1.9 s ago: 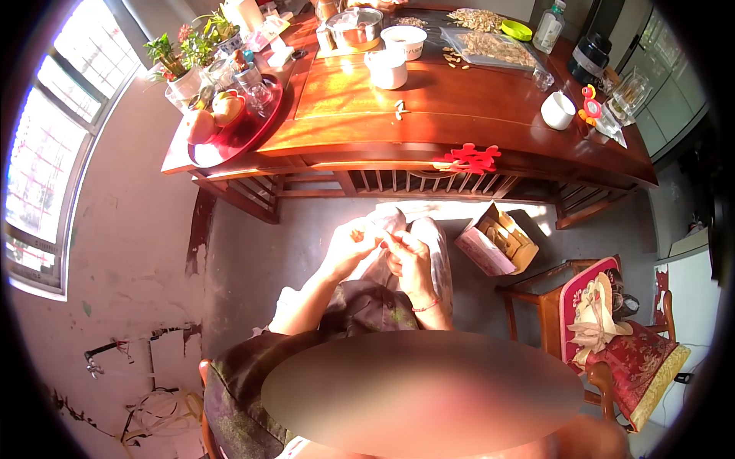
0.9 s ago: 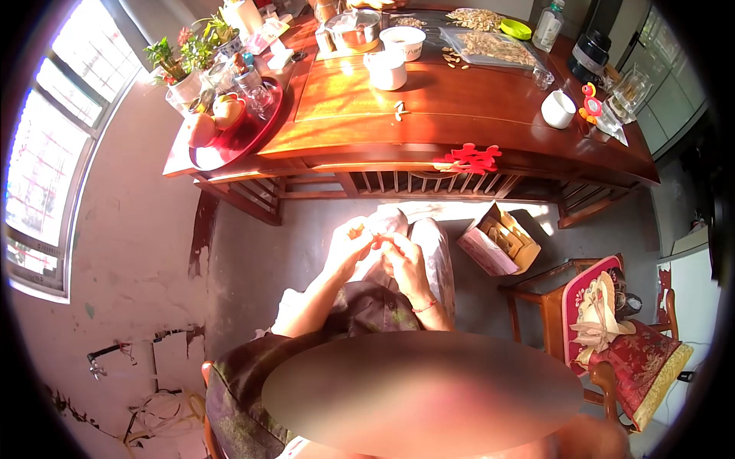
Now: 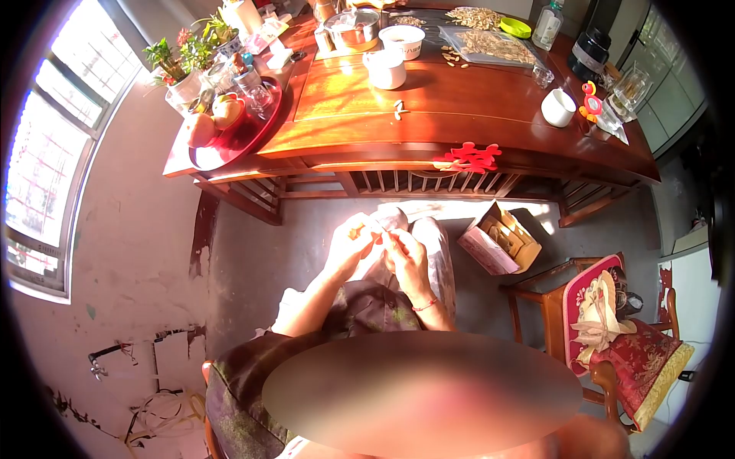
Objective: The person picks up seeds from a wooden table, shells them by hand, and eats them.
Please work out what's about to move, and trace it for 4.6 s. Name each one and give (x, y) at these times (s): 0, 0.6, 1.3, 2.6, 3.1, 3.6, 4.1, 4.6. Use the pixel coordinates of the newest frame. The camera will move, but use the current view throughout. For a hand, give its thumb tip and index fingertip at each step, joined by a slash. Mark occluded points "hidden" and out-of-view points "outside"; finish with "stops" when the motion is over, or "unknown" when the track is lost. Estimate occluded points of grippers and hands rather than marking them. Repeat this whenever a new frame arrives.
small handful of tan seeds: (380, 231) (382, 230) (380, 232) (367, 235) (364, 234) (363, 240) (371, 239) (384, 241)
left hand: (375, 231)/(377, 232) (376, 230)/(378, 231) (375, 228)/(379, 227) (356, 214)/(363, 215) (349, 215)/(362, 214) (349, 213)/(372, 210) (362, 219)/(382, 218) (372, 229)/(383, 221)
right hand: (388, 235)/(382, 243) (387, 238)/(390, 231) (388, 241)/(388, 241) (404, 243)/(398, 242) (402, 242)/(395, 241) (369, 251)/(373, 242) (375, 246)/(375, 239) (394, 235)/(397, 231)

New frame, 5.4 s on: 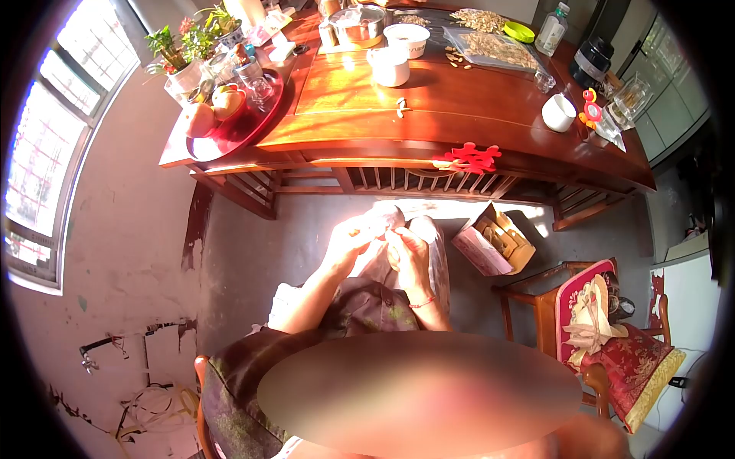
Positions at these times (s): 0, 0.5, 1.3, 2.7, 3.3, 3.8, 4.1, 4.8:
small handful of tan seeds: (384, 232) (384, 232) (383, 235) (377, 235) (384, 235) (394, 212) stops
left hand: (378, 233)/(381, 226) (375, 232)/(380, 228) (378, 239)/(379, 234) (374, 239)/(369, 237) (381, 235)/(375, 233) (387, 216)/(386, 217) stops
right hand: (390, 236)/(385, 234) (390, 236)/(386, 239) (388, 236)/(382, 244) (386, 238)/(380, 249) (388, 239)/(379, 246) (400, 222)/(402, 211) (402, 222)/(398, 212) (400, 223)/(394, 220)

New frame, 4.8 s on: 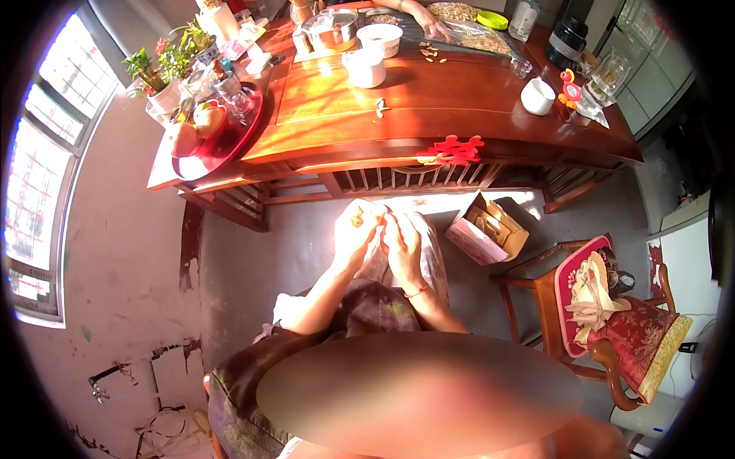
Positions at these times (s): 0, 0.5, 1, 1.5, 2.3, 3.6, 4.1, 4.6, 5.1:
small handful of tan seeds: (382, 213) (377, 221) (375, 234) (366, 227) (367, 226) (371, 230) stops
left hand: (379, 216)/(378, 216) (369, 214)/(372, 213) (365, 217)/(370, 218) (341, 209)/(358, 202) (353, 218)/(363, 213) (371, 231)/(376, 227) (369, 235)/(370, 229) stops
right hand: (390, 222)/(384, 219) (387, 226)/(381, 227) (401, 223)/(392, 235) (381, 227)/(376, 224) (377, 227)/(378, 219) (389, 234)/(386, 232) (385, 232)/(381, 238) stops

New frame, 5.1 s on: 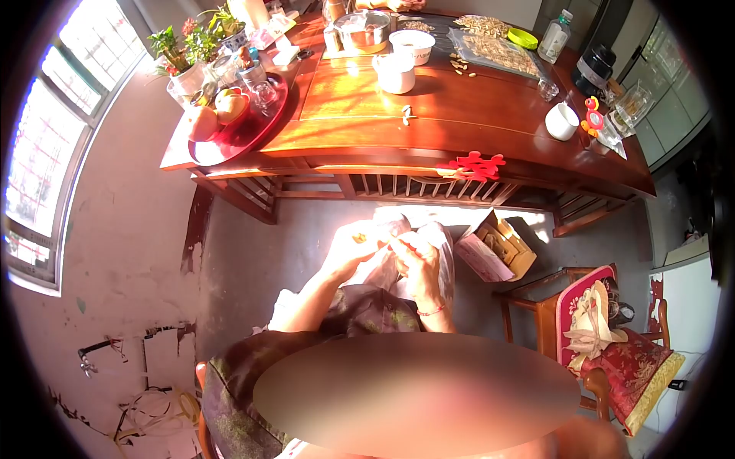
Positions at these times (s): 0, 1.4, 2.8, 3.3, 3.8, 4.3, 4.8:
left hand: (381, 243)/(382, 237) (386, 245)/(380, 244) (397, 249)/(394, 247) (388, 238)/(387, 231) (383, 240)/(385, 234) (389, 234)/(389, 228) (389, 232)/(389, 227)
right hand: (398, 241)/(392, 247) (394, 247)/(387, 250) (403, 228)/(395, 225) (402, 236)/(393, 239) (399, 241)/(391, 242) (399, 239)/(394, 232) (402, 236)/(400, 230)

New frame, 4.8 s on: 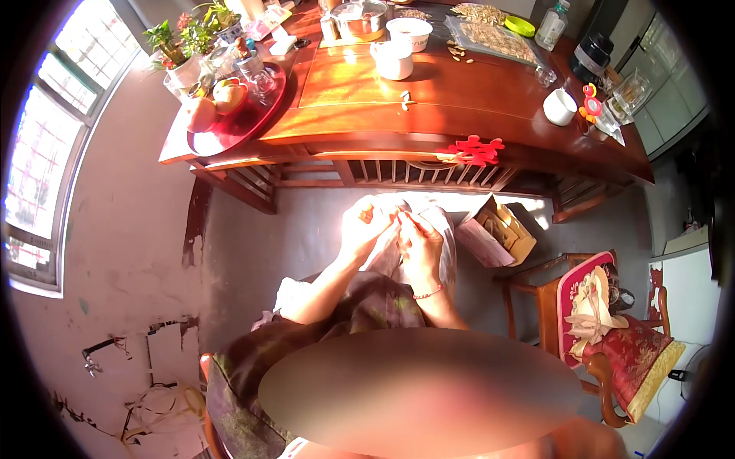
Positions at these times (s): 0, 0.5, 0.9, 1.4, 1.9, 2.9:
small handful of tan seeds: (397, 212) (379, 212) (375, 217) (370, 227) (383, 220) (390, 215)
left hand: (391, 214)/(391, 210) (358, 196)/(372, 197) (357, 193)/(378, 189) (364, 194)/(387, 197) (377, 203)/(395, 203) (386, 216)/(391, 211)
right hand: (404, 219)/(401, 213) (430, 214)/(422, 225) (397, 222)/(391, 218) (374, 233)/(374, 224) (391, 221)/(392, 215) (402, 220)/(398, 221)

